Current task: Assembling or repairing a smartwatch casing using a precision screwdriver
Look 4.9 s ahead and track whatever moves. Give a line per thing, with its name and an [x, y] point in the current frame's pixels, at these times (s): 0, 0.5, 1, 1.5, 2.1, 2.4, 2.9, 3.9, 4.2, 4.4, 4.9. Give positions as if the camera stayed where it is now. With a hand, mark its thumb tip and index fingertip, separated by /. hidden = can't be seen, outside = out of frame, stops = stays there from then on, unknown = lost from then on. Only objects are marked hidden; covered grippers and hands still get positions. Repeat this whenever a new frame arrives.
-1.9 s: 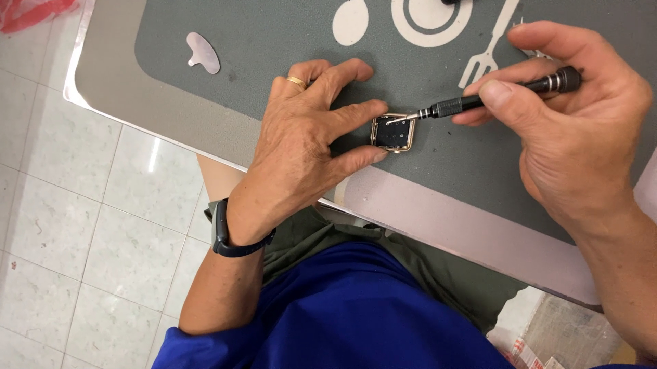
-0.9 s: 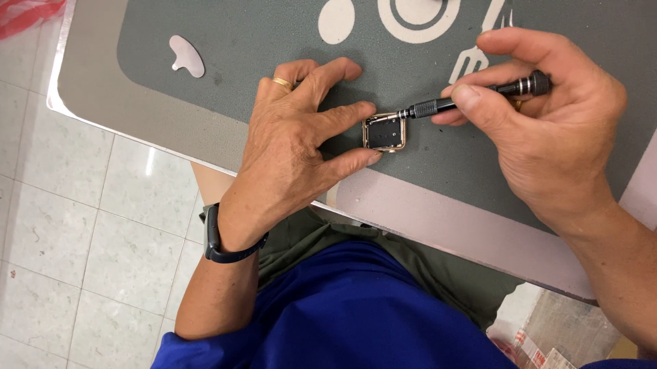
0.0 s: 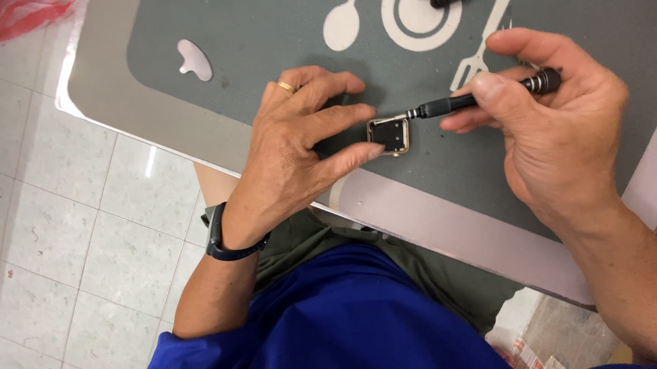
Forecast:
black precision screwdriver: [468, 99] [470, 95] [450, 102] [475, 88] [434, 92] [400, 92] [390, 92] [380, 125] [392, 117] stops
left hand: [382, 148]/[374, 114] [372, 134]/[368, 114] [371, 132]/[369, 122] [352, 114]/[351, 124] [278, 80]/[291, 134] [265, 75]/[269, 130] [267, 78]/[274, 133] [266, 78]/[270, 134] [278, 81]/[278, 139] [273, 81]/[277, 137] [274, 83]/[272, 139]
right hand: [475, 79]/[487, 46] [481, 70]/[489, 42] [461, 77]/[464, 51] [496, 55]/[498, 31] [444, 86]/[472, 16] [409, 75]/[447, 8] [398, 80]/[431, 7] [378, 124]/[409, 70] [387, 108]/[422, 56] [402, 98]/[441, 44] [394, 99]/[429, 39]

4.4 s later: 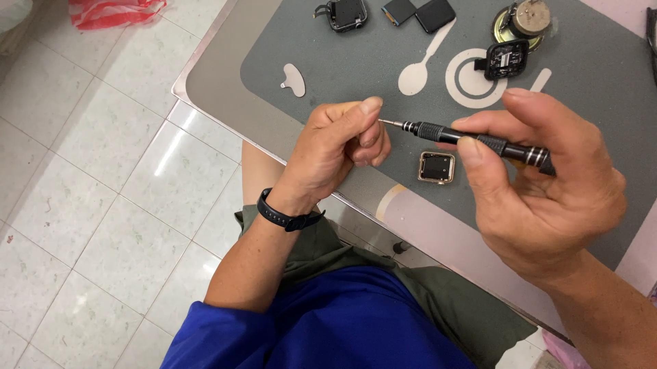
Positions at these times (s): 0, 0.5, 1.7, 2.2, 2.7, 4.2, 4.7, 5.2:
black precision screwdriver: [468, 140] [466, 141] [510, 139] [514, 139] [520, 136] [504, 139] [500, 147] [505, 141]
left hand: [375, 103]/[359, 145] [375, 104]/[354, 147] [400, 141]/[401, 133] [407, 131]/[414, 130] [404, 121]/[411, 141] [402, 118]/[408, 141] [405, 116]/[412, 140] [400, 115]/[416, 127]
right hand: [473, 132]/[518, 97] [468, 132]/[510, 93] [489, 131]/[554, 80] [494, 129]/[556, 83] [508, 127]/[581, 80] [498, 128]/[555, 93] [490, 132]/[544, 112] [495, 130]/[555, 101]

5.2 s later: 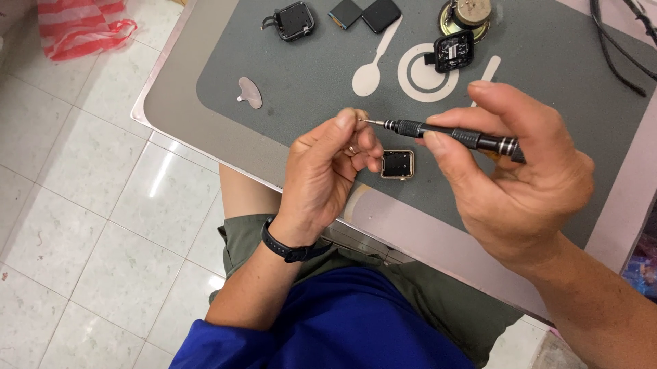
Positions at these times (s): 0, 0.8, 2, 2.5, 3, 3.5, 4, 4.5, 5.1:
black precision screwdriver: [447, 134] [448, 154] [432, 154] [423, 155] [444, 154] [448, 152] [453, 151] [462, 151] [464, 152]
left hand: [349, 117]/[368, 128] [386, 175]/[391, 138] [388, 170]/[390, 142] [389, 171]/[388, 141] [388, 167]/[388, 152] [388, 161]/[386, 152] [386, 159]/[383, 152] [378, 159]/[377, 154] [372, 160]/[377, 149]
right hand: [439, 124]/[483, 91] [438, 141]/[436, 109] [428, 140]/[421, 111] [427, 139]/[405, 119] [432, 142]/[430, 105] [430, 146]/[443, 95] [430, 147]/[453, 94] [439, 151]/[473, 93] [445, 149]/[483, 92]

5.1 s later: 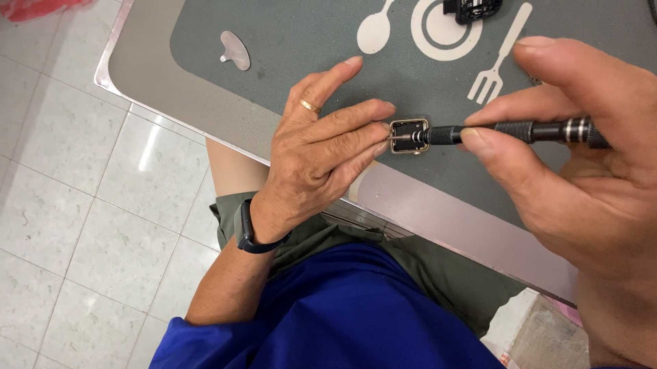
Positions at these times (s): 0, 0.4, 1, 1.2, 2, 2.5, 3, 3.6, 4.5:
black precision screwdriver: [497, 132] [496, 136] [490, 133] [488, 131] [460, 131] [457, 131] [454, 133] [443, 134] [502, 108]
left hand: [383, 141]/[389, 128] [384, 140]/[389, 131] [383, 141]/[388, 131] [391, 141]/[382, 126] [408, 151]/[401, 118] [406, 153]/[402, 117] [408, 151]/[401, 119] [409, 149]/[401, 119] [403, 145]/[407, 126]
right hand: [472, 128]/[530, 55] [465, 131]/[527, 59] [458, 136]/[521, 57] [458, 133]/[519, 56] [451, 115]/[449, 75] [452, 113]/[448, 76] [447, 114]/[446, 79] [438, 118]/[430, 94] [478, 101]/[506, 30]

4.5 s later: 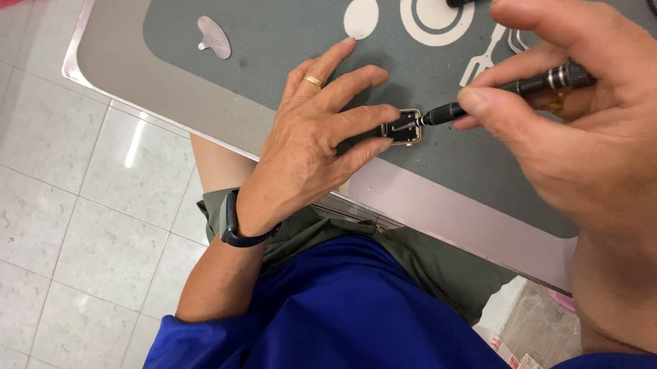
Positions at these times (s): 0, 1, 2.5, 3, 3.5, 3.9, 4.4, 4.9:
black precision screwdriver: [493, 96] [503, 98] hidden [526, 136] [507, 58] [519, 57] [541, 99] [534, 100]
left hand: [392, 136]/[395, 116] [379, 131]/[376, 125] [351, 82]/[326, 115] [319, 86]/[311, 107] [332, 68]/[319, 86] [358, 64]/[371, 28] [362, 81]/[383, 22] [361, 87]/[385, 56]
right hand: [468, 89]/[498, 12] [482, 78]/outside unknown

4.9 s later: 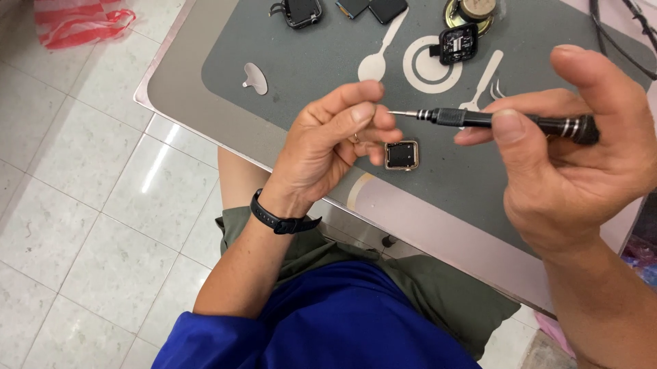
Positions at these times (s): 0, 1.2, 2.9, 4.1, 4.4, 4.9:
black precision screwdriver: [493, 121] [537, 93] [467, 104] [418, 144] [423, 138] [451, 135]
left hand: [366, 112]/[386, 90] [368, 85]/[370, 99] unknown
right hand: [510, 104]/[563, 55] [556, 78]/[624, 23] [482, 86]/[485, 84] [420, 132]/[430, 95] [428, 125]/[436, 85] [460, 120]/[485, 71]

